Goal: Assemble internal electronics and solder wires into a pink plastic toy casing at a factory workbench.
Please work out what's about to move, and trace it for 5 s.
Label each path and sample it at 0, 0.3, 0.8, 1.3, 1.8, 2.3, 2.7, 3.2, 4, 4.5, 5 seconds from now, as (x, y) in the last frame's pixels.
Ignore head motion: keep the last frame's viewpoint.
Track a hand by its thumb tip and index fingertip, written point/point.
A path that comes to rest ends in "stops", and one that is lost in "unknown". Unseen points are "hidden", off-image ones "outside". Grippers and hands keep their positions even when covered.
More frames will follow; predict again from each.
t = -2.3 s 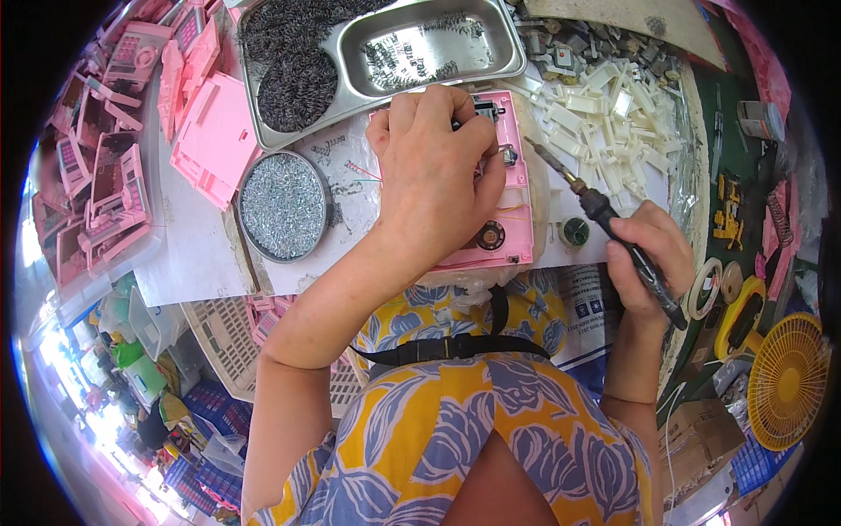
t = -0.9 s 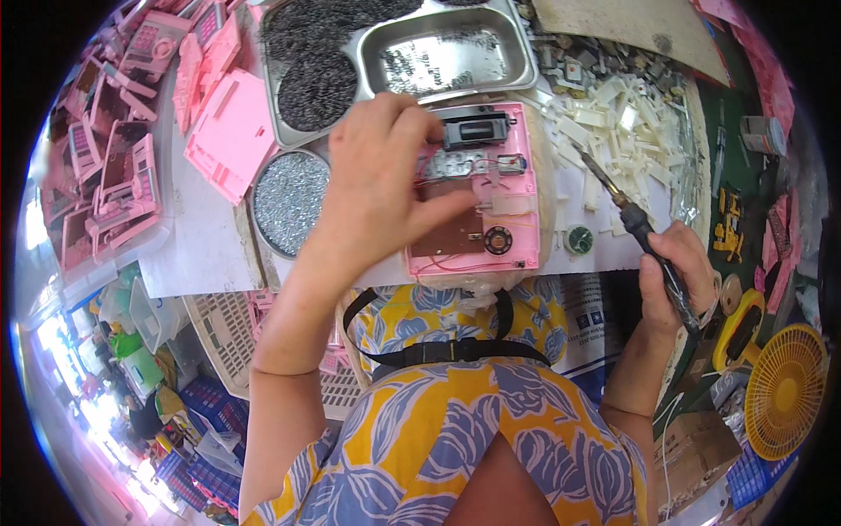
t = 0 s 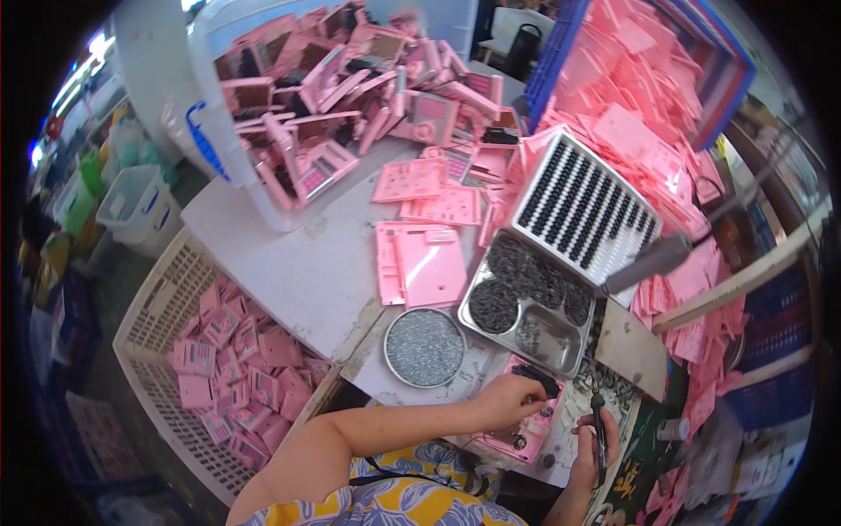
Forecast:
black-handled soldering iron: (599, 423) (579, 407) (565, 403) (571, 394) (573, 394) (565, 420) (575, 437) (565, 435) (569, 435) stops
left hand: (541, 405)/(539, 398) (540, 410)/(543, 401) (534, 407)/(532, 403) (526, 403)/(525, 399) (525, 400)/(528, 396) (522, 395)/(520, 388) (520, 391)/(518, 387) stops
right hand: (582, 429)/(602, 407) (557, 417)/(579, 390) (548, 412)/(562, 393) (544, 406)/(570, 377) (545, 406)/(571, 379) (540, 423)/(564, 406) (567, 441)/(580, 430) (557, 439)/(567, 428) (561, 439)/(570, 429) (563, 437)/(569, 425) (560, 432)/(567, 421)

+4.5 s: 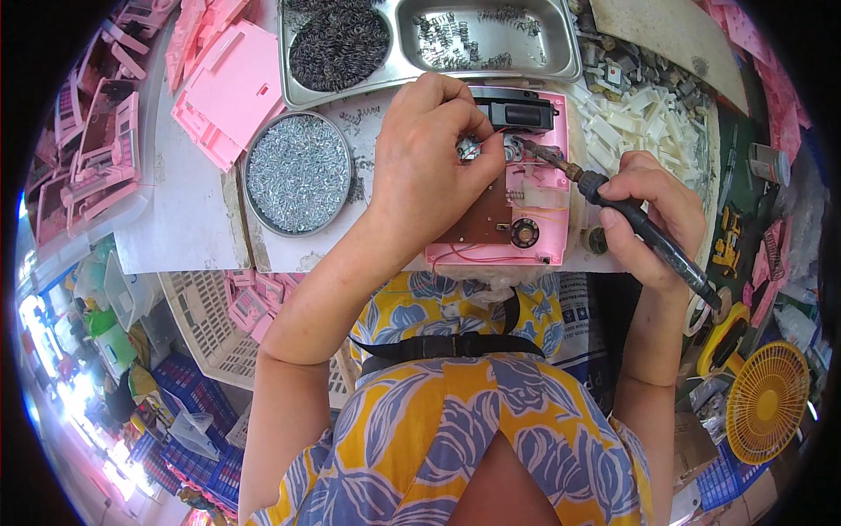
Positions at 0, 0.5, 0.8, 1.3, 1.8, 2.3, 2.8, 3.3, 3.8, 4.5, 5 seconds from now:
black-handled soldering iron: (620, 206) (615, 199) (617, 194) (644, 226) (675, 241) (695, 258) (670, 277) (616, 280) (614, 279) (641, 281) (632, 287)
left hand: (490, 143)/(477, 139) (487, 137)/(479, 130) (489, 136)/(479, 129) (491, 140)/(479, 134) (491, 145)/(486, 115) (536, 218)/(545, 204) (523, 219)/(524, 208) (509, 213)/(509, 202) (511, 220)/(509, 208) (514, 221)/(512, 210) (511, 230)/(514, 218)
right hand: (604, 218)/(608, 191) (597, 208)/(601, 183) (601, 205)/(606, 179) (638, 241)/(647, 214) (668, 257)/(683, 230) (687, 275)/(703, 252) (659, 293)/(674, 269) (605, 294)/(614, 273) (602, 292)/(609, 272) (630, 293)/(638, 270) (617, 299)/(628, 278)

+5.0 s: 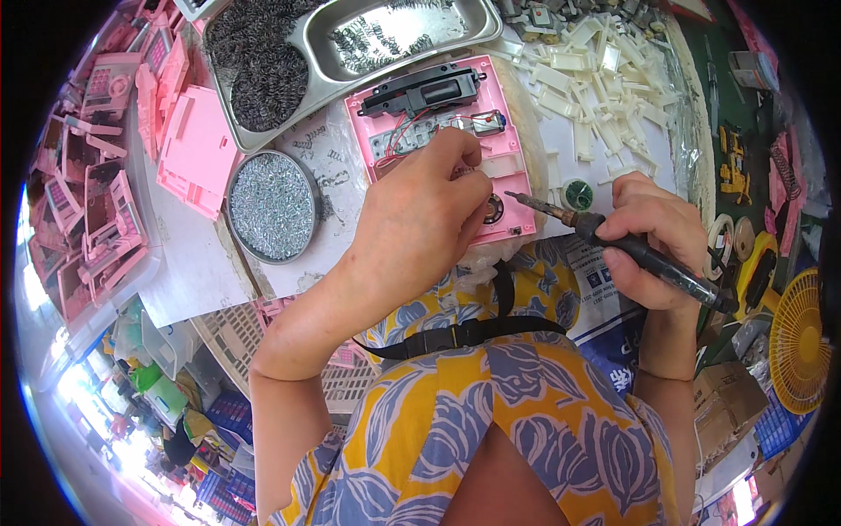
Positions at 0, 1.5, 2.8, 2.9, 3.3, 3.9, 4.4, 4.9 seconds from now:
black-handled soldering iron: (618, 241) (806, 289) hidden hidden hidden hidden hidden hidden
left hand: (477, 209)/(474, 196) (468, 205)/(475, 193) (452, 147)/(469, 118) (453, 147)/(470, 118) (446, 151)/(473, 124) (403, 204)/(433, 151) (455, 225)/(471, 143) (459, 230)/(472, 90)
right hand: (605, 257)/(610, 231) (814, 281)/(815, 276) (511, 126)/(525, 116) (505, 122)/(523, 116) (510, 118)/(523, 114) unknown

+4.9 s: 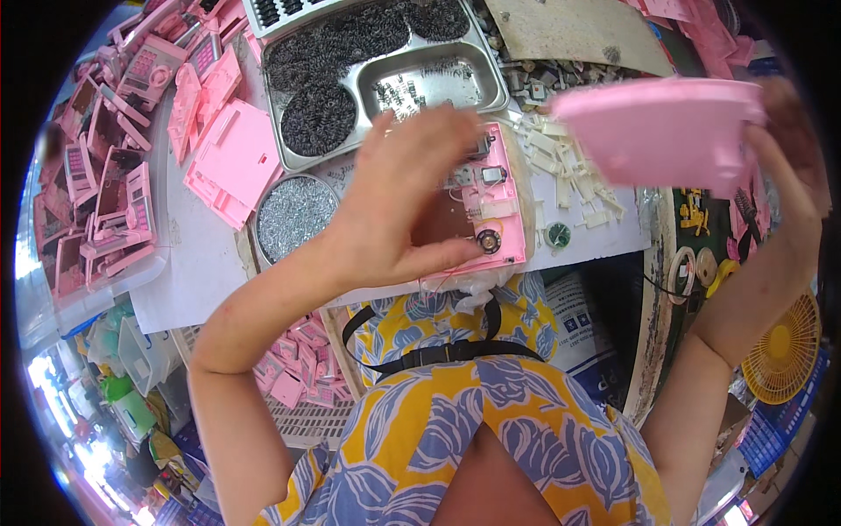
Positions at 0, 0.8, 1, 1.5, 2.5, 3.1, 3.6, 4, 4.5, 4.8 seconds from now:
pink plastic back cover: (661, 134) (602, 126) (605, 135) (622, 148) (457, 195) stops
gray electric screwdriver: hidden hidden hidden hidden hidden hidden outside (551, 41) (496, 230) (521, 199)
left hand: (472, 252)/(494, 149) (441, 295)/(430, 301) (437, 284)/(446, 308) (444, 310)/(427, 306) (427, 221)/(390, 160) (359, 232)/(343, 202) (299, 208)/(289, 219) (345, 226)/(337, 219) (448, 265)/(439, 253) (359, 218)/(345, 200)
right hand: (761, 136)/(766, 85) (634, 178)/(637, 141) (636, 184)/(642, 145) (656, 186)/(654, 155) (508, 232)/(511, 170) (541, 161)/(532, 140) outside (530, 75)/(466, 11) (488, 291)/(492, 182) (487, 237)/(479, 147)

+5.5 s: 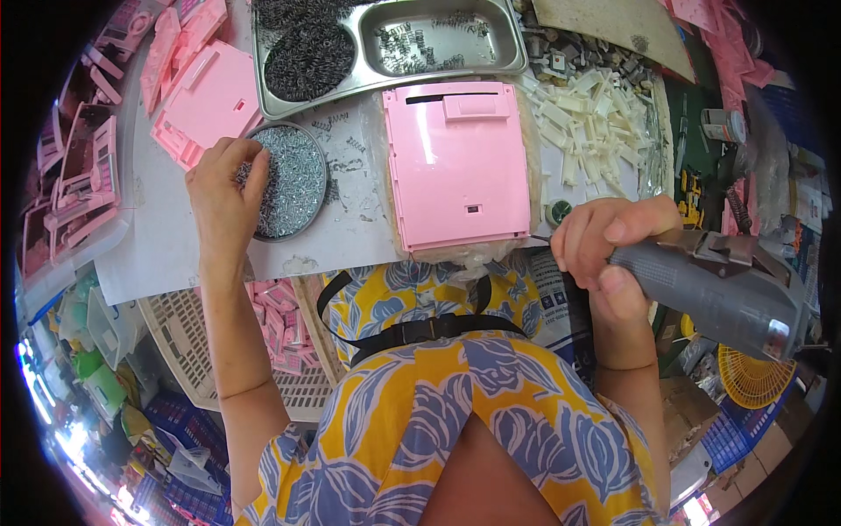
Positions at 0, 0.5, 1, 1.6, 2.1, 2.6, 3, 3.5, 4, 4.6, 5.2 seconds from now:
gray electric screwdriver: (686, 285) (654, 294) (722, 309) (734, 294) (739, 296) (733, 296) (689, 171) (731, 229) (728, 202) (673, 58) (664, 74)
left hand: (265, 153)/(260, 153) (473, 239)/(471, 228) (497, 265)/(499, 251) (526, 268)/(529, 257) (516, 257)/(527, 239) (523, 255)/(533, 246) (491, 195)/(489, 192) (505, 201)/(517, 185) (495, 196)/(511, 174) (291, 178)/(279, 179) (434, 187)/(431, 172)
right hand: (595, 279)/(622, 225) (558, 286)/(573, 249) (684, 371)/(722, 293) (728, 362)/(758, 278) (716, 361)/(752, 279) (707, 335)/(740, 248) (579, 148)/(598, 129) (704, 265)/(708, 167) (696, 240)/(698, 149) (583, 45)/(583, 11) (650, 132)/(621, 21)

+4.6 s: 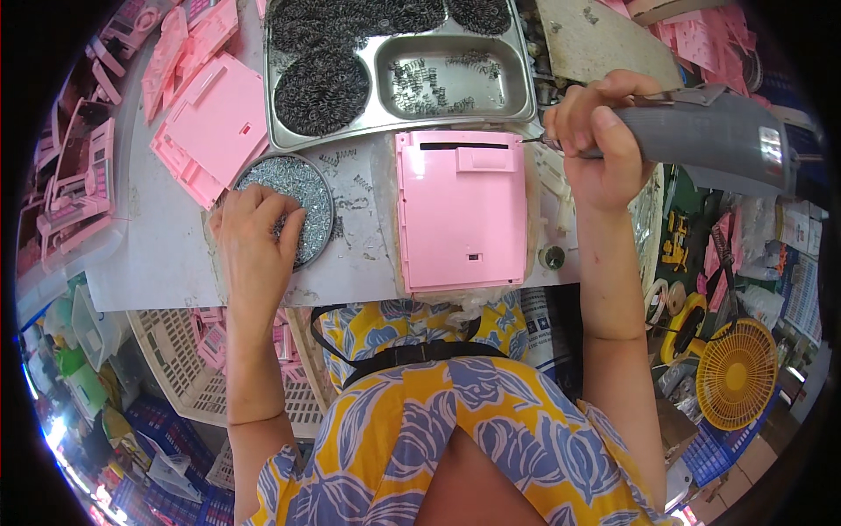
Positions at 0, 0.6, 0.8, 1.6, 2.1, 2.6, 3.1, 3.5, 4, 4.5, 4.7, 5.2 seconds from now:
gray electric screwdriver: (683, 137) (682, 225) (643, 249) (513, 78) (500, 144) (522, 160) (540, 119) (647, 126) (674, 363) (629, 404) (618, 420) (585, 451)
left hand: (296, 209)/(284, 209) (441, 234)/(441, 222) (448, 238)/(445, 226) (292, 190)/(283, 196) (412, 206)/(406, 199) (303, 214)/(290, 206) (309, 203)/(297, 202) (327, 199)/(315, 198) (446, 295)/(425, 277) (447, 311)/(420, 289) (453, 315)/(423, 292) (449, 331)/(448, 270)
right hand: (601, 116)/(605, 80) (656, 268)/(662, 165) (580, 314)/(588, 204) (391, 110)/(395, 79) (426, 196)/(423, 106) (377, 200)/(403, 156) (398, 189)/(416, 150) (507, 179)/(495, 117) (561, 385)/(558, 292) (511, 404)/(531, 312) (503, 420)/(522, 329) (491, 433)/(507, 353)

